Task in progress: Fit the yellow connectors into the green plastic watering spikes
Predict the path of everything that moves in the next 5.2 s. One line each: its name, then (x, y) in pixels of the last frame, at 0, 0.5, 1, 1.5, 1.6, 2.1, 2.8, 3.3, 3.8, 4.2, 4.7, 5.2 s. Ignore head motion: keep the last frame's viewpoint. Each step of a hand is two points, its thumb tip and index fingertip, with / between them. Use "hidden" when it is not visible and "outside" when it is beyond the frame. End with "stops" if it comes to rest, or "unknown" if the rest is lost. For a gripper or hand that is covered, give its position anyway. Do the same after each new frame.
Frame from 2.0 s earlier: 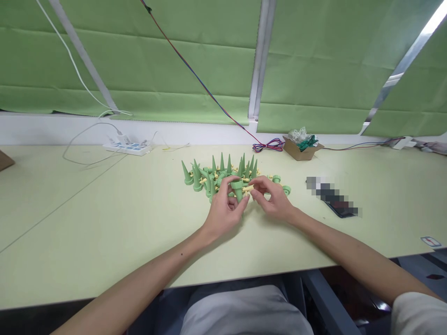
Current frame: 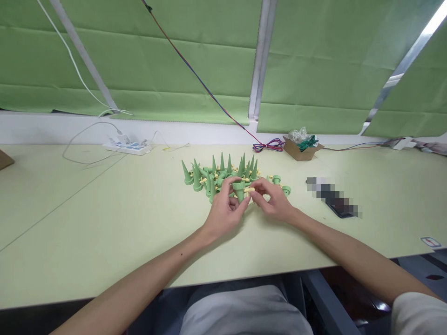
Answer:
green plastic watering spike: (240, 194) (241, 195) (240, 193) (240, 193) (240, 193) (242, 196) (240, 195) (239, 195) (240, 196) (240, 196) (246, 203) (246, 203)
yellow connector: (249, 190) (250, 192) (248, 190) (248, 191) (248, 191) (251, 194) (247, 192) (247, 192) (247, 192) (248, 193) (251, 198) (250, 201)
left hand: (251, 197)/(242, 182) (251, 199)/(244, 183) (250, 196)/(242, 181) (251, 195)/(242, 182) (250, 196)/(242, 183) (252, 201)/(246, 184) (249, 198)/(243, 184) (248, 199)/(243, 183) (247, 199)/(243, 184) (248, 200)/(244, 184) (260, 208)/(253, 189) (261, 210)/(255, 194)
right hand: (251, 193)/(251, 193) (253, 190)/(261, 201) (253, 188)/(253, 194) (253, 190)/(255, 196) (253, 190)/(257, 196) (254, 185)/(263, 197) (250, 187)/(258, 200) (249, 185)/(259, 199) (247, 185)/(261, 198) (247, 185)/(262, 198) (248, 188)/(262, 203) (245, 196)/(261, 206)

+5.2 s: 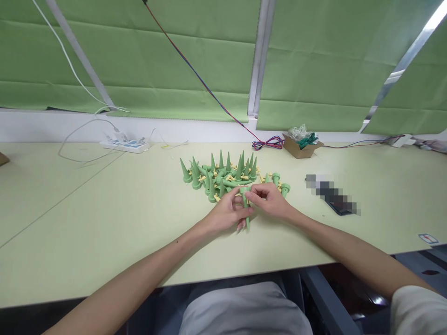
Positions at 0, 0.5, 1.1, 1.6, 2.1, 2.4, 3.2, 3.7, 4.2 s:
green plastic watering spike: (245, 201) (245, 201) (245, 201) (246, 201) (246, 201) (245, 201) (243, 200) (246, 190) (246, 192)
left hand: (260, 208)/(254, 192) (261, 210)/(252, 198) (261, 214)/(254, 195) (261, 215)/(253, 196) (260, 212)/(252, 198) (260, 211)/(254, 197) (252, 208)/(250, 186) (249, 195)/(247, 177) (247, 196)/(248, 186)
right hand: (243, 193)/(260, 204) (242, 198)/(258, 205) (247, 202)/(258, 205) (249, 203)/(257, 205) (243, 200)/(257, 204) (246, 192)/(260, 203) (247, 195)/(260, 202) (253, 181)/(263, 195) (253, 182)/(265, 195)

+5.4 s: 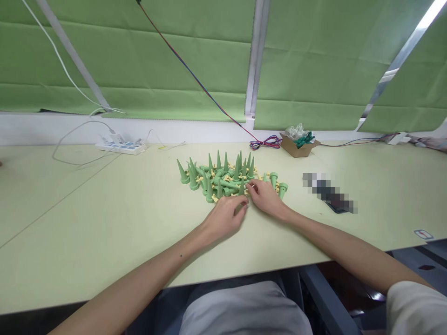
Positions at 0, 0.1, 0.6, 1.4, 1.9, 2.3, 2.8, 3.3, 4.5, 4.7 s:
green plastic watering spike: hidden hidden (265, 183) (265, 183) (265, 183) (265, 184) (264, 185) (264, 186) (238, 182) (229, 180)
left hand: (243, 206)/(249, 211) (244, 207)/(249, 212) (246, 210)/(251, 211) (250, 212)/(251, 221) (249, 213)/(247, 226) (250, 213)/(248, 225) (247, 209)/(250, 214) (246, 209)/(251, 212) (244, 191)/(241, 196) (237, 186)/(232, 194)
right hand: (247, 184)/(249, 194) (246, 184)/(249, 194) (266, 165)/(266, 171) (258, 186)/(258, 177) (260, 192)/(260, 175) (263, 191)/(266, 183) (266, 190)/(265, 185) (266, 191)/(266, 186) (249, 200)/(247, 200) (246, 199)/(249, 191)

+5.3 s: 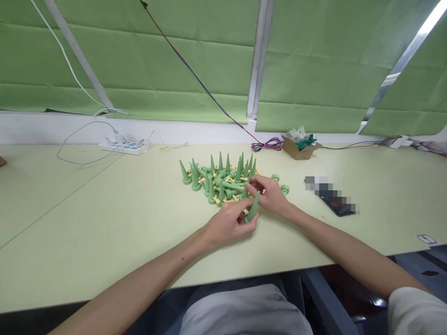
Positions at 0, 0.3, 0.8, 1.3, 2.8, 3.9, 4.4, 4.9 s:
green plastic watering spike: (245, 191) (255, 179) (255, 177) (250, 182) hidden hidden hidden hidden
green plastic watering spike: (253, 209) (256, 219) (257, 219) (257, 218) (245, 202) (244, 200) (240, 197) (234, 191)
yellow connector: hidden hidden hidden hidden (260, 188) (253, 194) (257, 183) (245, 186)
left hand: (253, 218)/(251, 218) (256, 227)/(254, 227) (255, 227)/(253, 228) (256, 227)/(252, 228) (248, 208)/(241, 212) (245, 196)/(243, 204) (243, 193)/(236, 203) (238, 189)/(238, 193)
right hand: (247, 186)/(252, 191) (260, 172)/(263, 178) (258, 172)/(261, 175) (254, 174)/(255, 176) (261, 176)/(259, 178) (259, 193)/(260, 196) (260, 184)/(260, 187) (251, 188)/(249, 191)

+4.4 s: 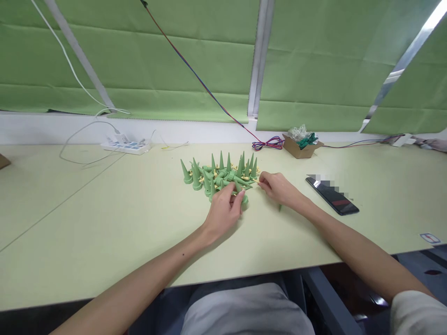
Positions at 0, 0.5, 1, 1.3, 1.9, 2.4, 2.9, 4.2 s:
green plastic watering spike: (242, 196) (236, 190) (234, 187) (234, 187) (237, 190) (237, 190) (238, 191) (242, 197)
yellow connector: (258, 182) (246, 185) (245, 189) (244, 190) (246, 191) stops
left hand: (244, 191)/(237, 202) (239, 188)/(239, 192) (238, 186)/(236, 191) (239, 187)/(238, 191) (241, 191)/(239, 196) (242, 191)/(239, 197) (243, 192)/(240, 199) (243, 188)/(242, 199)
right hand: (261, 183)/(261, 186) (252, 187)/(250, 190) (250, 191)/(248, 194) (249, 192)/(248, 195) (247, 195)/(248, 196) (248, 195)/(249, 198) (248, 192)/(256, 202) (247, 194)/(258, 203)

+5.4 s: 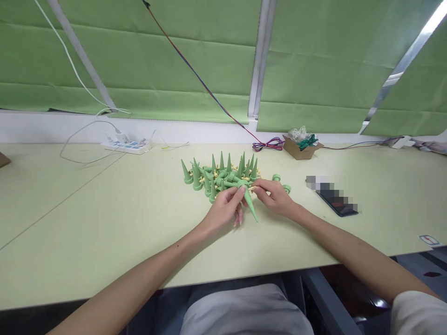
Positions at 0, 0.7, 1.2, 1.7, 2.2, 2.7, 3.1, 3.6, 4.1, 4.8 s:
green plastic watering spike: (249, 201) (246, 191) (245, 193) (249, 196) (247, 192) (247, 192) (249, 187) (253, 196) (253, 201) (253, 187)
left hand: (247, 186)/(246, 205) (252, 198)/(248, 195) (244, 183)/(249, 209) (251, 192)/(247, 207) (254, 201)/(246, 206) (251, 199)/(247, 201) (248, 194)/(242, 192) (248, 188)/(249, 208) (253, 197)/(245, 205) (245, 188)/(245, 197)
right hand: (254, 187)/(255, 196) (255, 183)/(263, 198) (253, 186)/(258, 197) (252, 186)/(263, 198) (252, 187)/(265, 201) (252, 184)/(263, 199) (256, 180)/(263, 192) (256, 184)/(258, 194) (255, 184)/(263, 200) (260, 179)/(265, 195)

